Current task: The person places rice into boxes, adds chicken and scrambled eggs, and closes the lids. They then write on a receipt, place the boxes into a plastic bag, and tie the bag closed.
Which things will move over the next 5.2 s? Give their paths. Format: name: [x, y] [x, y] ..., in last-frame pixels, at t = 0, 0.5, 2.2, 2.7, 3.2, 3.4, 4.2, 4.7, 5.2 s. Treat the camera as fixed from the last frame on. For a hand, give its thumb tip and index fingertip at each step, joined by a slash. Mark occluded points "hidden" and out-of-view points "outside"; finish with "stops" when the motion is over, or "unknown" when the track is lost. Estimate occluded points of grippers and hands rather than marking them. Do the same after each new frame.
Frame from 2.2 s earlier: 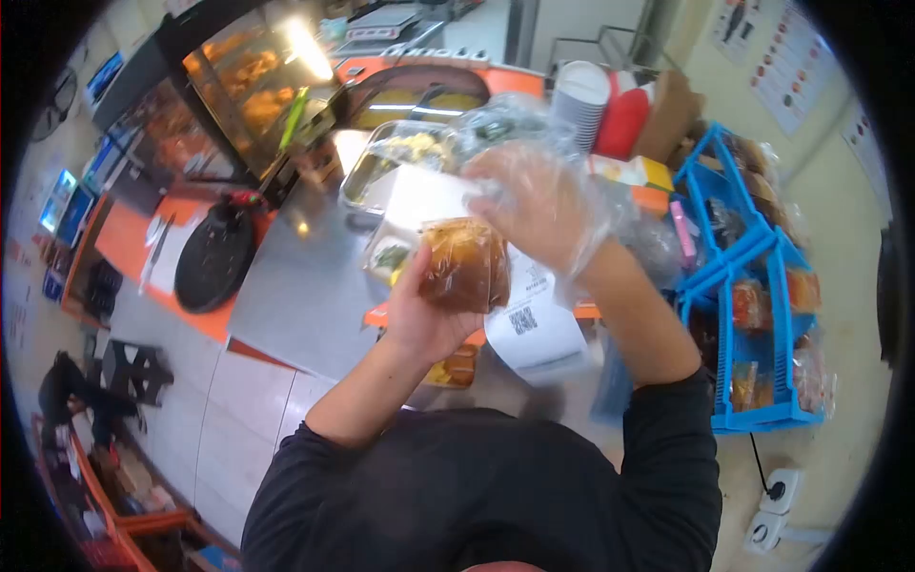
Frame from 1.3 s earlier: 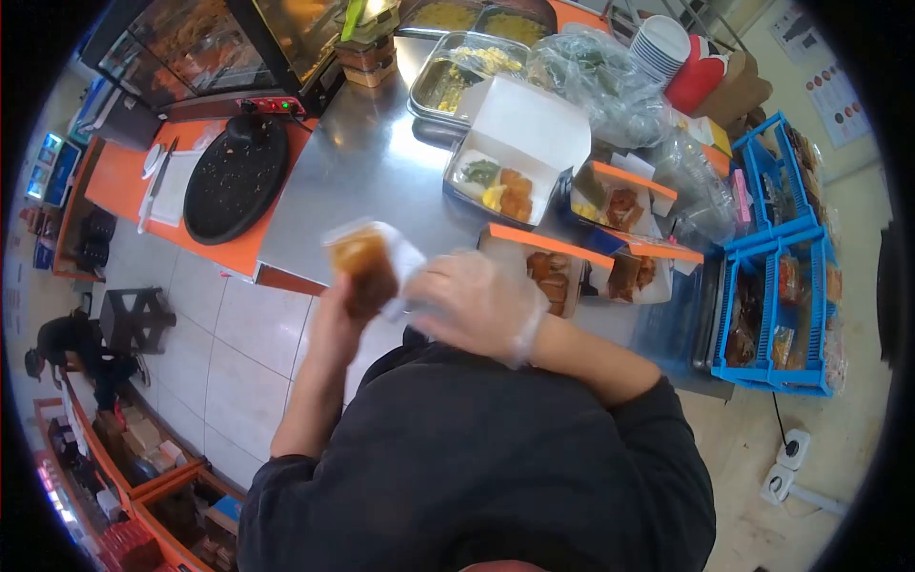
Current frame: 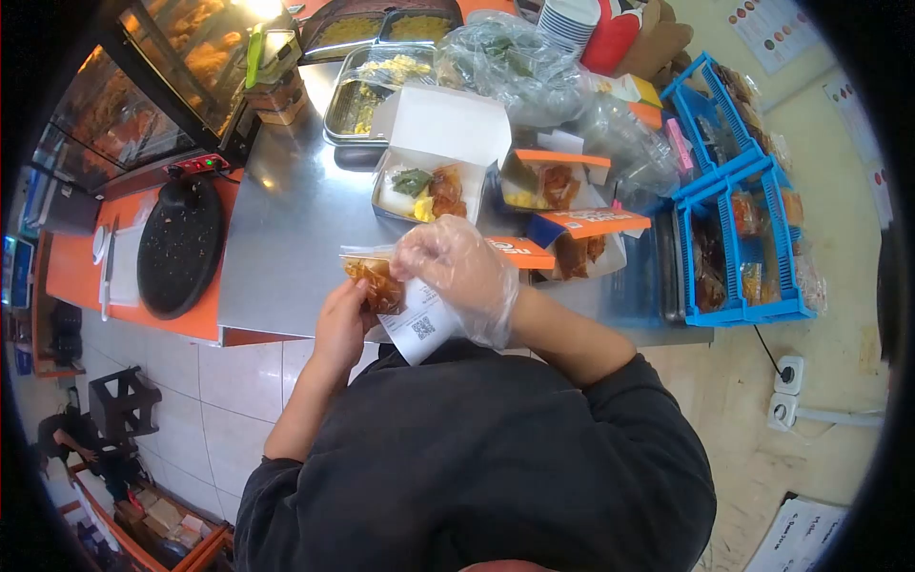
white paper receipt: [422, 320] [392, 313] [660, 60] [625, 24] [444, 2] [397, 21] [373, 278] [335, 275] [343, 294]
bunch of brown sauce packets: [373, 279] [344, 286] [433, 293] stops
single brown sauce packet: hidden [532, 169] [569, 211] stops
black pen: hidden hidden hidden hidden hidden hidden [545, 151] [706, 213] [414, 304]
orange Mang Katsu box with chicken, greens and egg: [552, 182] [552, 182] [552, 182] [552, 182] [558, 190] [563, 198] [558, 206] stops
left hand: [364, 280]/[387, 271] [331, 294]/[352, 280] [651, 136]/[678, 64] [639, 72]/[653, 24] [429, 6]/outside [387, 47]/[375, 25] [421, 298]/[389, 290] [329, 308]/[320, 292] [336, 298]/[343, 266]
right hand: [395, 275]/[400, 271] [541, 178]/[537, 169] [726, 42]/[724, 35] [652, 111]/[667, 78] [607, 199]/[590, 188] [615, 207]/[599, 194] [548, 156]/[542, 148] [719, 187]/[717, 165] [415, 309]/[385, 291]

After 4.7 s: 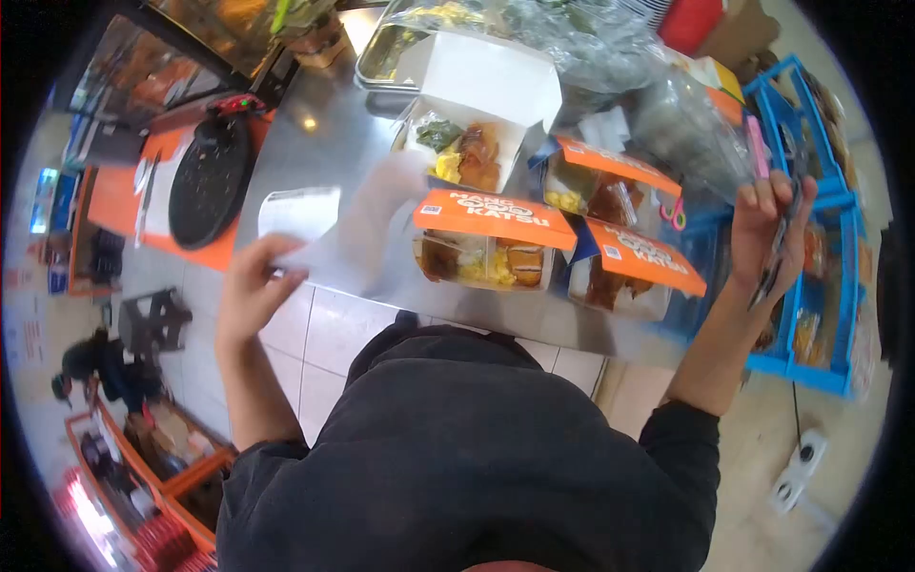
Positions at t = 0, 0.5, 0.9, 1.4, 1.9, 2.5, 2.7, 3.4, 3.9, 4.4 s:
white paper receipt: [312, 232] [350, 247] [364, 239] stops
black pen: [779, 240] [315, 270] [359, 248] [349, 249] [358, 255] [360, 258] [368, 255] [369, 262] [333, 222] [363, 165]
left hand: [300, 266]/[300, 247] [341, 250]/[353, 217] [353, 260]/[354, 207] stops
right hand: [801, 211]/[804, 179] [358, 289]/[338, 260] [360, 232]/[370, 237] [347, 234]/[356, 239] [357, 238]/[367, 244] [357, 242]/[368, 248] [367, 240]/[375, 247] [372, 241]/[384, 249] [356, 231]/[355, 211] [508, 299]/[516, 285]

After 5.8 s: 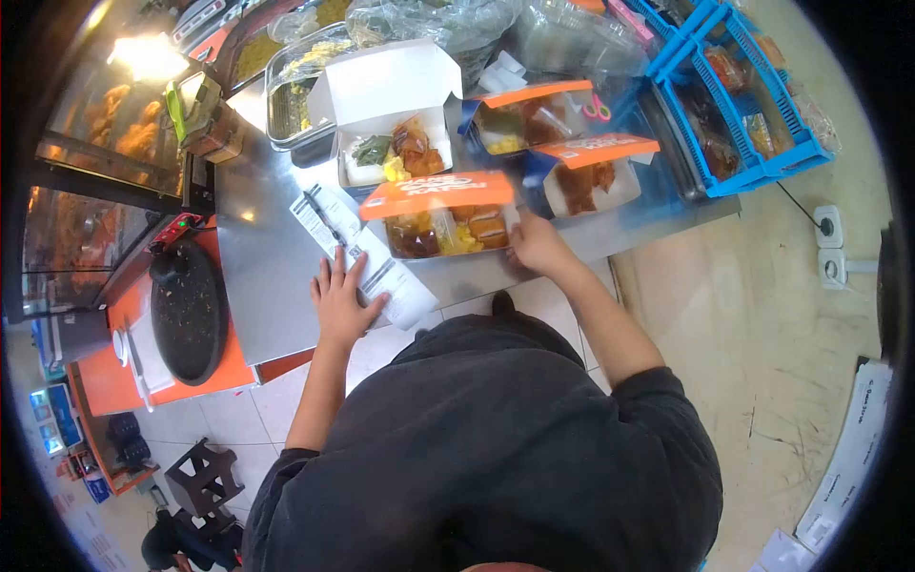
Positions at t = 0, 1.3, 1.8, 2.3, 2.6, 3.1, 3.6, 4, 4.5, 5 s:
orange Mang Katsu box with sliced katsu and egg: [443, 217] [435, 234] [438, 240] [421, 230] [397, 221] [387, 225] stops
orange Mang Katsu box with chicken and rice: [593, 173] [593, 173] [593, 173] [593, 173] [593, 173] [592, 182] [593, 184] [595, 184] [588, 188] [643, 154]
left hand: [383, 297]/[362, 256] [361, 261]/[355, 242] [378, 252]/[365, 237] [415, 276]/[436, 240] [436, 252]/[431, 208] [528, 203]/[528, 190] [542, 157]/[525, 165] [567, 210]/[567, 160] [571, 224]/[597, 201] [499, 145]/[480, 134]
right hand: [510, 226]/[516, 224] [523, 192]/[514, 183] [500, 215]/[501, 205] [482, 254]/[458, 231] [646, 183]/[653, 157] [641, 174]/[629, 159] [653, 145]/[633, 160] [627, 206]/[621, 167] [622, 220]/[607, 196] [658, 190]/[660, 161]

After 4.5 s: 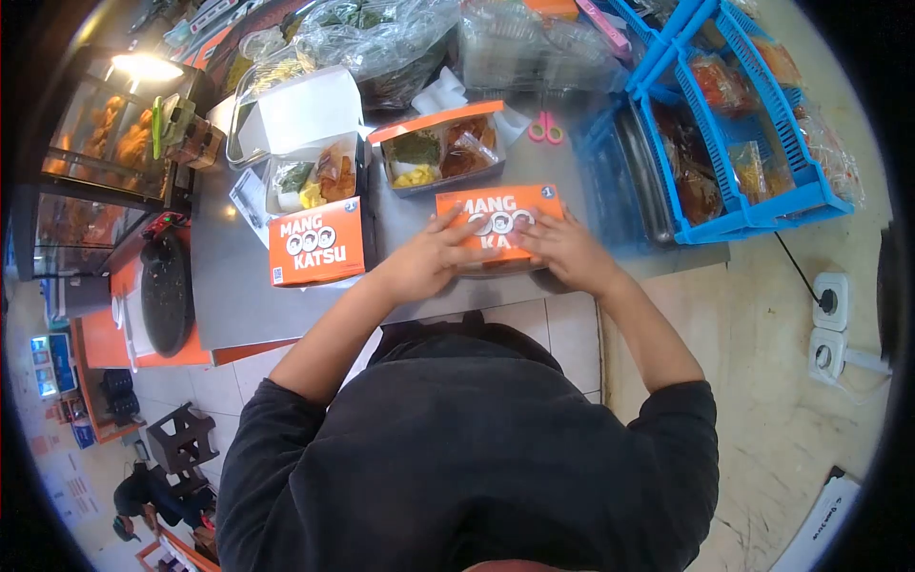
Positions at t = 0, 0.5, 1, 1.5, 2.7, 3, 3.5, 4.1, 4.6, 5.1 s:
orange Mang Katsu box with chicken and rice: [499, 226] [595, 185] [612, 180] stops
orange Mang Katsu box with chicken, greens and egg: [440, 147] [448, 143] [495, 251] [496, 260] [488, 245] [488, 239] [481, 228] [308, 238] stops
left hand: [459, 268]/[492, 245] [403, 177]/[394, 163] [409, 256]/[404, 226] [427, 256]/[425, 259] [458, 289]/[480, 256] [457, 277]/[479, 254] [398, 284]/[415, 255] [291, 182]/[280, 178] [267, 185]/[272, 181] [276, 170]/[271, 151]
right hand: [533, 267]/[513, 238] [599, 232]/[604, 197] [570, 234]/[563, 210] [563, 237]/[560, 232] [514, 288]/[498, 262] [515, 289]/[500, 255] [490, 276]/[443, 210] [304, 269]/[262, 216] [385, 138]/[379, 126] [358, 144]/[370, 123]

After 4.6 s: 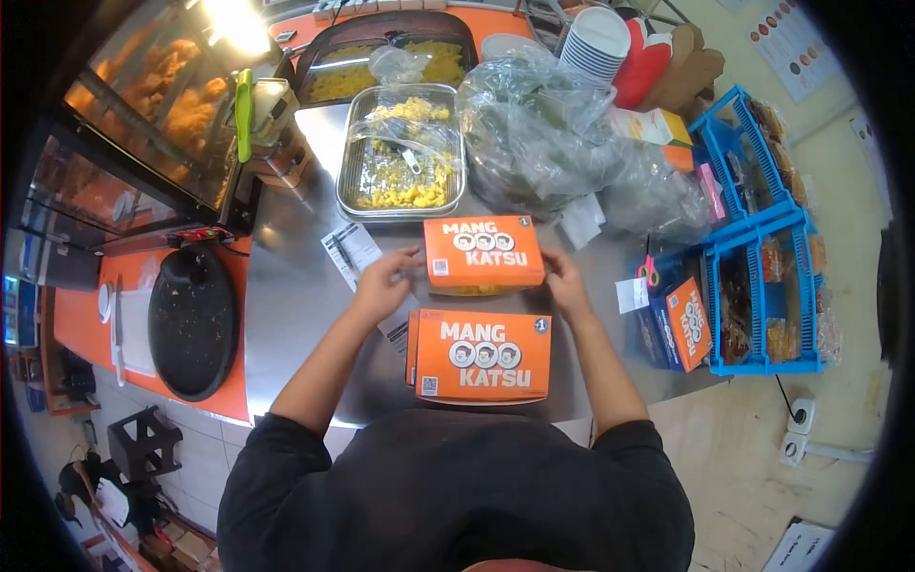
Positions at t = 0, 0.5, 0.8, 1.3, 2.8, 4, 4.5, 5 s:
white paper receipt: [366, 275] [366, 275] [366, 275] [379, 288] [582, 241] [706, 241] [697, 262] [618, 297]
orange Mang Katsu box with sliced katsu and egg: [413, 350] [413, 350] [413, 350] hidden [637, 380] [689, 322] [681, 312] [670, 373]
orange Mang Katsu box with chicken and rice: [681, 325] [681, 325] [681, 325] [681, 325] [681, 325] [699, 315] [681, 322] [661, 329]
orange Mang Katsu box with chicken, greens and egg: [483, 356] [483, 356] [483, 356] [483, 356] [618, 351] [717, 340] [701, 342] [706, 430]
orange Mang Katsu box with chicken, rice, greens and egg: [483, 255] [484, 255] [483, 247] [471, 252] [648, 417] [715, 313] [697, 331] [677, 349]
left hand: [409, 265]/[411, 259] [438, 258]/[421, 225] [452, 286]/[474, 251] [380, 286]/[386, 264] [566, 296]/[567, 308] [720, 239]/[707, 228] [693, 256]/[683, 255] [623, 358]/[616, 348]
right hand: [548, 258]/[543, 242] [529, 259]/[534, 235] [514, 282]/[498, 247] [499, 289]/[466, 230] [695, 368]/[668, 341] [684, 376]/[669, 371] [673, 370]/[658, 366] [669, 370]/[654, 364]

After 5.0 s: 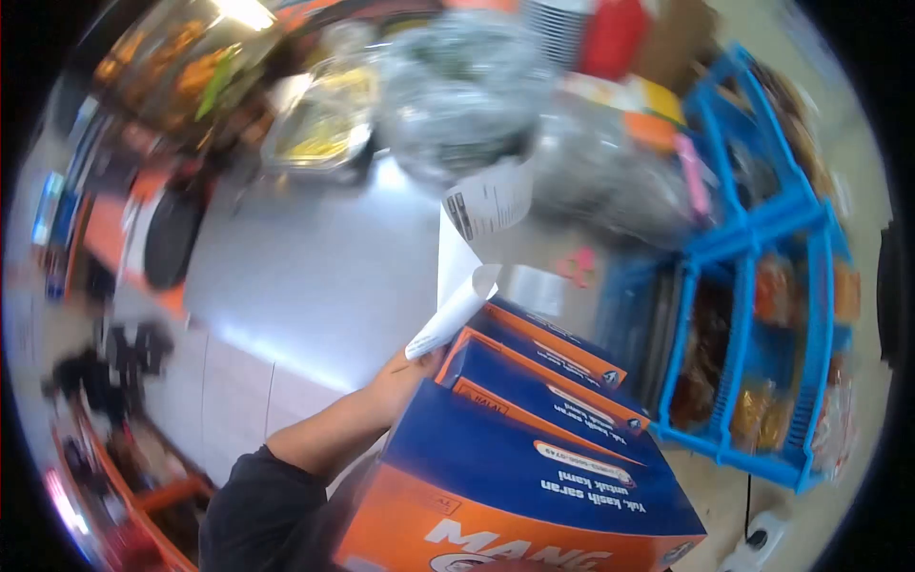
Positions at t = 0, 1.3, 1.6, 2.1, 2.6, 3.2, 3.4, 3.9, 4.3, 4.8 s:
white paper receipt: [460, 265] outside outside outside outside stops
orange Mang Katsu box with sliced katsu and egg: [543, 405] [489, 488] [472, 481] [486, 568] outside stops
orange Mang Katsu box with chicken and rice: [555, 343] [438, 520] [430, 519] outside outside stops
orange Mang Katsu box with chicken, greens and egg: [522, 500] [659, 454] [639, 462] outside hidden hidden hidden hidden hidden hidden
orange Mang Katsu box with chicken, rice, greens and egg: [558, 375] [456, 502] [447, 499] [463, 564] outside stops
left hand: [428, 334]/[442, 326] [575, 544]/[553, 530] [569, 538]/[547, 526] outside unknown
right hand: [552, 403]/[545, 390] [383, 373]/[377, 380] [368, 361]/[365, 373] [354, 412]/[356, 414] [605, 484]/[594, 482] unknown

